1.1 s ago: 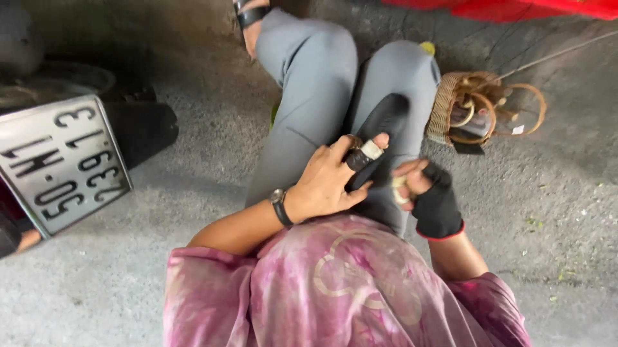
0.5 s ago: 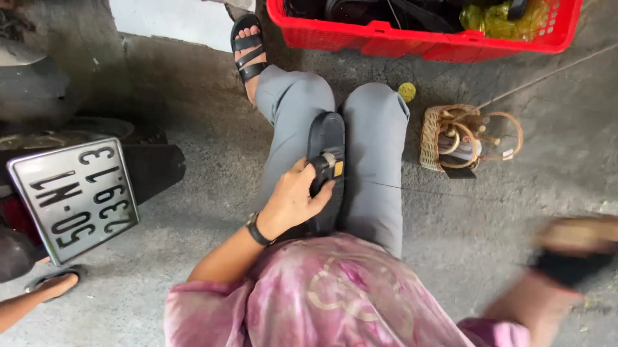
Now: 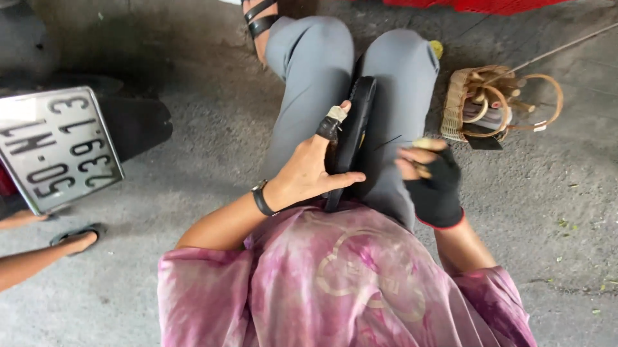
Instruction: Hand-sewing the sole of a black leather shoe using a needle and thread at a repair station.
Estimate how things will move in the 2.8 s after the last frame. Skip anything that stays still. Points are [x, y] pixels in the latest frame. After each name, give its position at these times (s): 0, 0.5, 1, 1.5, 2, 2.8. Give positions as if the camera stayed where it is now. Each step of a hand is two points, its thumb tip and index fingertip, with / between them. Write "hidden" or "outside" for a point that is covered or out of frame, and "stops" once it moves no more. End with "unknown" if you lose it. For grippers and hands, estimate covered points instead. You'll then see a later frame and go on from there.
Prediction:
black leather sandal: [351, 140] [351, 143] [346, 143] [357, 142] [357, 151] [362, 155]
sewing awl with thread: [418, 166] [377, 164] [389, 156] [396, 171] [415, 185] [385, 167]
left hand: [365, 176]/[345, 95] [363, 179]/[338, 114] [355, 175]/[331, 105] [360, 177]/[339, 107] [359, 176]/[339, 156] [370, 175]/[352, 146]
right hand: [399, 160]/[404, 151] [368, 159]/[373, 147] [391, 151]/[381, 158] [389, 156]/[386, 167] [409, 170]/[400, 169] [382, 167]/[377, 154]

